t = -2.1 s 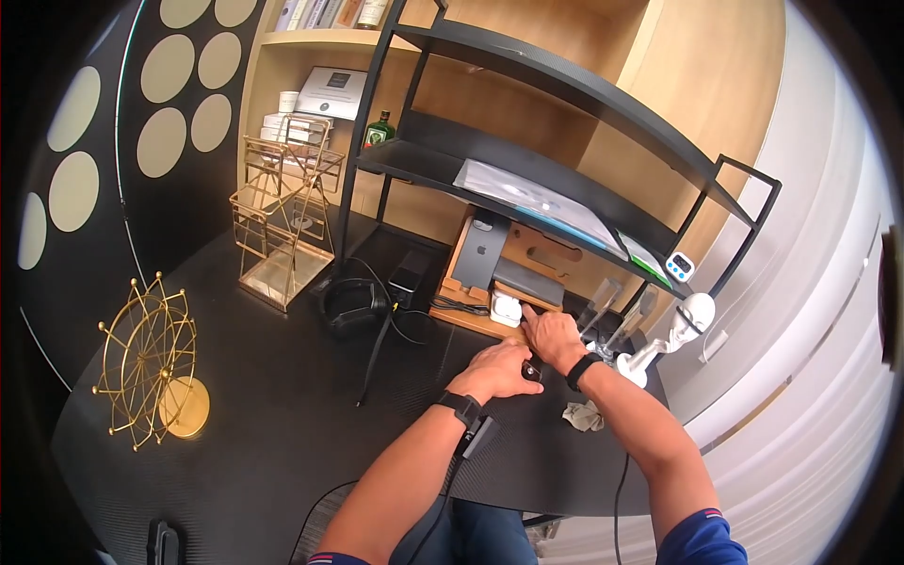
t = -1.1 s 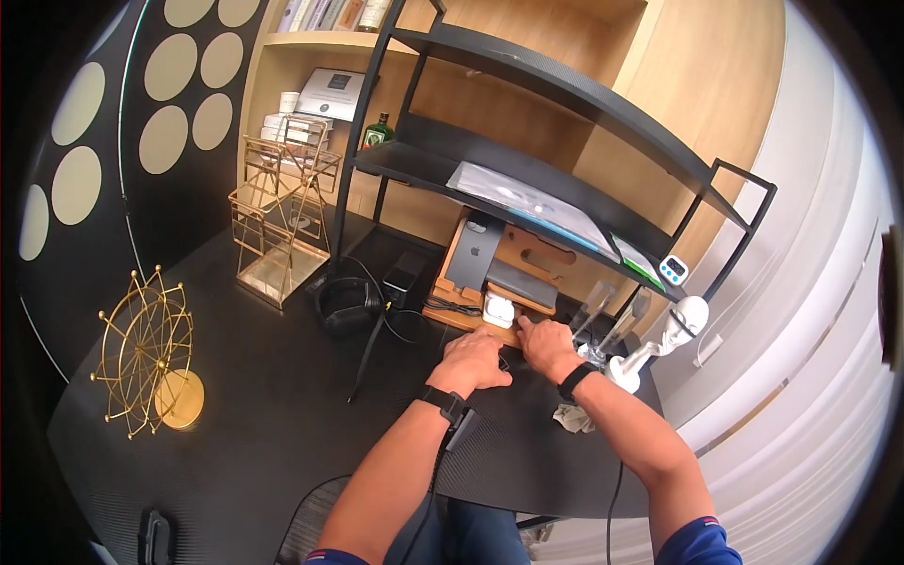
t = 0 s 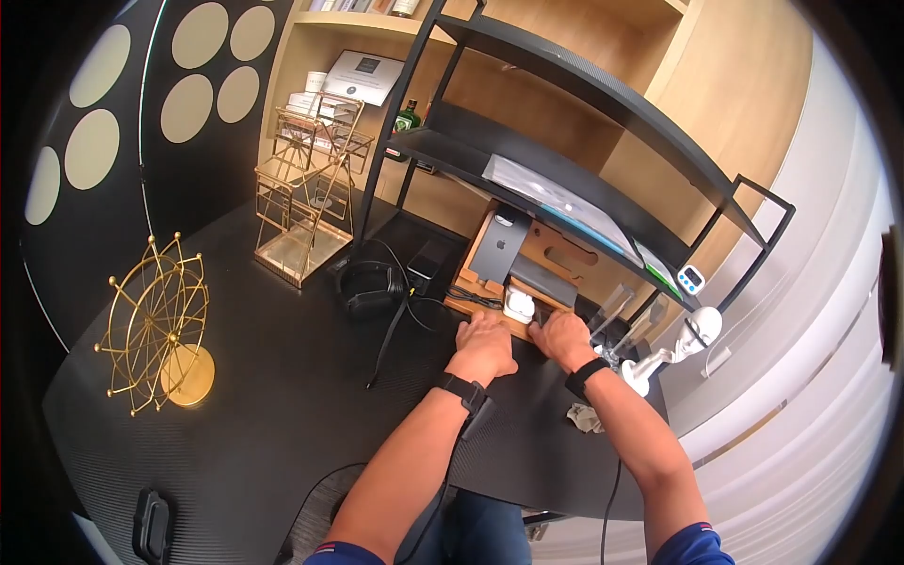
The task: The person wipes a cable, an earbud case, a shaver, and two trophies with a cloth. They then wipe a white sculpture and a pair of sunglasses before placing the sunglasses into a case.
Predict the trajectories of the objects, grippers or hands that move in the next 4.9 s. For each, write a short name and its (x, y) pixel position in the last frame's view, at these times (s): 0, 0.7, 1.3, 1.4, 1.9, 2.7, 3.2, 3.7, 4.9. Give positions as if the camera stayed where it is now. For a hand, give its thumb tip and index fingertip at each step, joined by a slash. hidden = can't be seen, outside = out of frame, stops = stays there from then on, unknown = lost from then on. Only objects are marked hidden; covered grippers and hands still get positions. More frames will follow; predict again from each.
gray metal tin base with foam insert: hidden (549, 392) (555, 403) (554, 403) (562, 391) (562, 385) (562, 384) (560, 379) (541, 361)
gray metal tin lid: hidden (554, 386) (563, 393) (563, 393) (571, 386) (571, 382) (585, 377) (593, 366) (580, 378)
teardrop-shaped silver metal ring tool: hidden hidden hidden hidden hidden hidden hidden (563, 380) (540, 360)
left hand: (508, 367)/(498, 334) (507, 345)/(507, 310) (541, 408)/(552, 379) (542, 407)/(553, 378) (556, 398)/(566, 365) (555, 383)/(555, 365) (554, 388)/(557, 362) (555, 386)/(563, 356) (542, 330)/(554, 348)
right hand: (530, 326)/(554, 324) (552, 408)/(566, 371) (567, 414)/(575, 385) (565, 415)/(573, 385) (576, 412)/(573, 383) (585, 410)/(577, 381) (590, 399)/(588, 393) (600, 384)/(596, 377) (582, 394)/(586, 389)

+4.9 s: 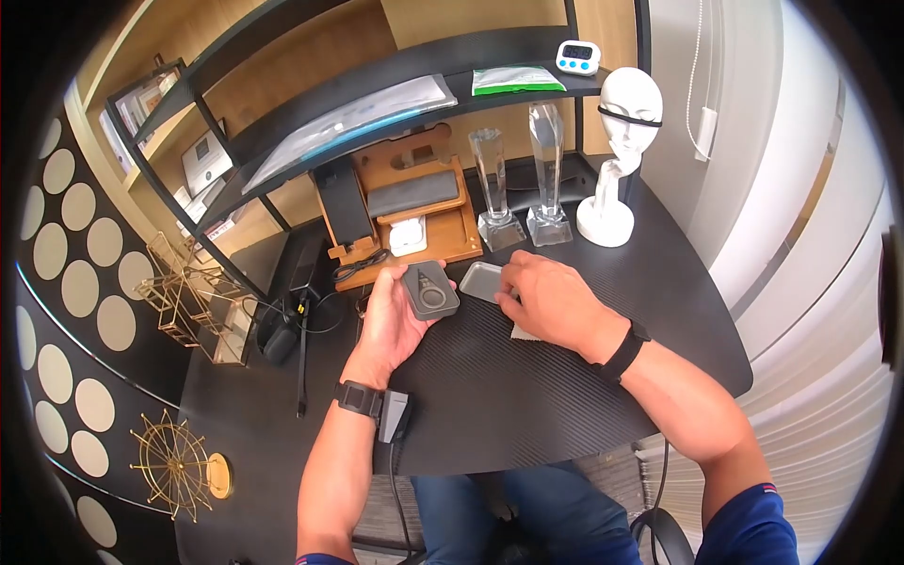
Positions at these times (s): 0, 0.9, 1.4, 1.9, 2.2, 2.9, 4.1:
gray metal tin base with foam insert: (431, 291) (453, 300) (457, 313) (459, 316) (457, 317) (458, 312) (444, 304)
teardrop-shaped silver metal ring tool: (429, 291) (454, 299) (461, 310) (464, 307) (466, 306) (470, 302) (487, 276)
left hand: (401, 264)/(444, 264) (426, 267)/(465, 262) (442, 275)/(479, 271) (446, 280)/(482, 277) (446, 280)/(480, 278) (444, 278)/(471, 269) (426, 270)/(465, 267)
right hand: (505, 296)/(510, 286) (476, 336)/(474, 322) (475, 346)/(483, 333) (479, 340)/(484, 333) (480, 340)/(483, 332) (478, 315)/(490, 307) (497, 258)/(503, 262)

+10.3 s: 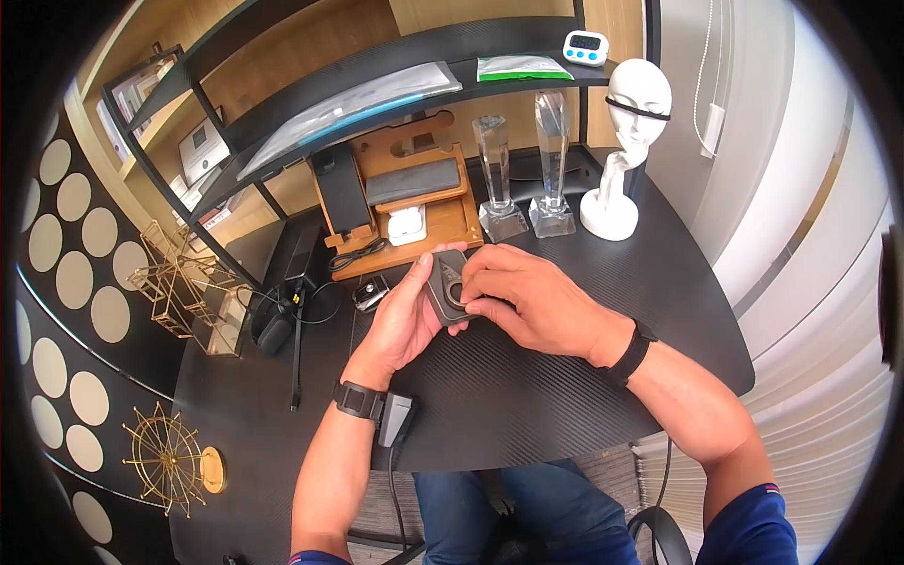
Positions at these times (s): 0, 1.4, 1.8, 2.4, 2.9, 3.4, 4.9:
gray metal tin base with foam insert: (449, 287) (455, 288) (456, 280) (459, 283) (455, 281) (423, 264) (450, 296)
gray metal tin lid: hidden (507, 274) hidden hidden hidden (492, 276) (455, 270)
teardrop-shaped silver metal ring tool: hidden (457, 288) (455, 274) (458, 279) (455, 277) (426, 264) hidden
left hand: (422, 251)/(465, 248) (456, 286)/(461, 247) (463, 285)/(457, 240) (465, 286)/(465, 259) (461, 283)/(463, 260) (430, 259)/(434, 251) (436, 266)/(469, 267)

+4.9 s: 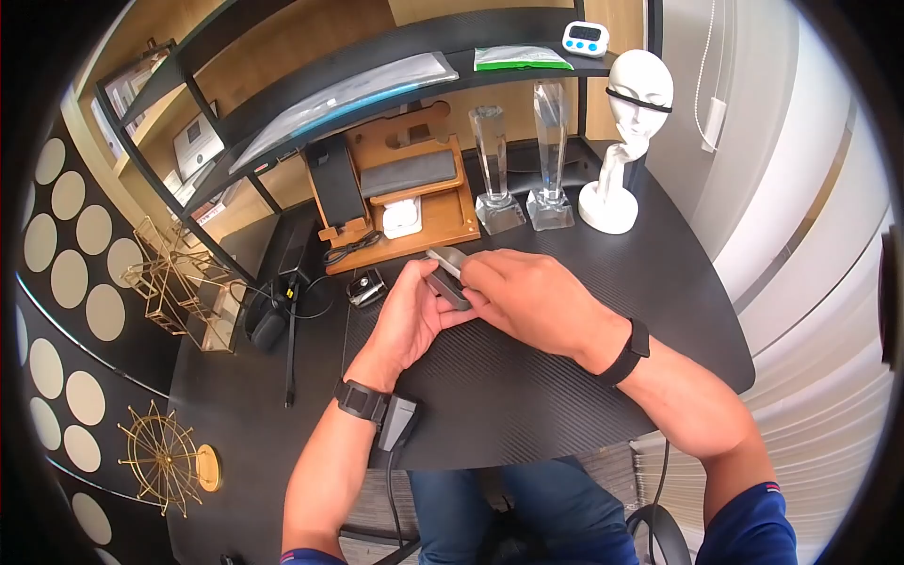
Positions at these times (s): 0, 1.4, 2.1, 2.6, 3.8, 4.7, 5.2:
gray metal tin base with foam insert: (446, 290) (459, 274) (452, 277) (457, 291) (430, 222) (443, 218) (443, 218)
gray metal tin lid: (451, 263) (464, 267) (455, 264) (455, 277) (429, 214) (442, 211) (442, 211)
left hand: (432, 259)/(466, 260) (461, 270)/(467, 242) (425, 251)/(444, 242) (439, 258)/(458, 273) (475, 297)/(475, 315) (390, 300)/(368, 266) (390, 299)/(371, 278)
right hand: (476, 301)/(482, 284) (492, 298)/(472, 239) (481, 296)/(464, 252) (481, 301)/(464, 273) (446, 231)/(446, 221) (525, 248)/(543, 264) (532, 256)/(547, 271)

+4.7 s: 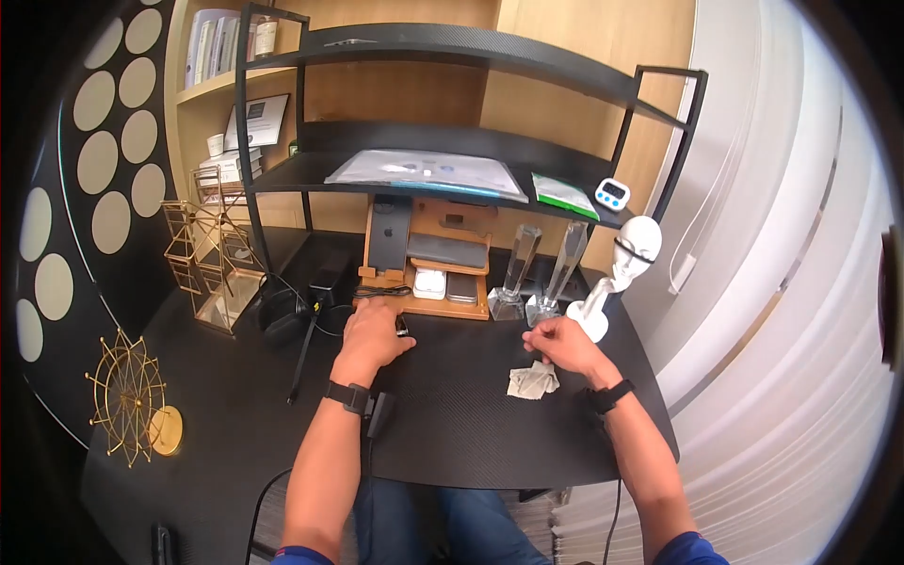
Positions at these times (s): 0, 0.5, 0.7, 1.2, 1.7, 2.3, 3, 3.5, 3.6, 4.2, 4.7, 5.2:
small black and silver shaver: (401, 325) (396, 325) (422, 314) (465, 284) stops
left hand: (409, 344)/(398, 312) (410, 343)/(396, 322) (437, 328)/(418, 300) (478, 294)/(456, 278) (481, 291)/(454, 272) (471, 288)/(467, 274) (432, 308)/(425, 281) (429, 312)/(425, 281) (428, 313)/(422, 282) (424, 310)/(424, 320) (437, 322)/(442, 329) (442, 325)/(446, 335)
right hand: (526, 335)/(534, 351) (528, 343)/(534, 357) (527, 347)/(532, 359) (526, 346)/(527, 357) (524, 345)/(527, 356) (525, 346)/(528, 355) (525, 345)/(530, 357) (527, 344)/(535, 357) (526, 343)/(533, 357) (526, 343)/(535, 356) (534, 336)/(536, 342) (540, 284)/(552, 289)

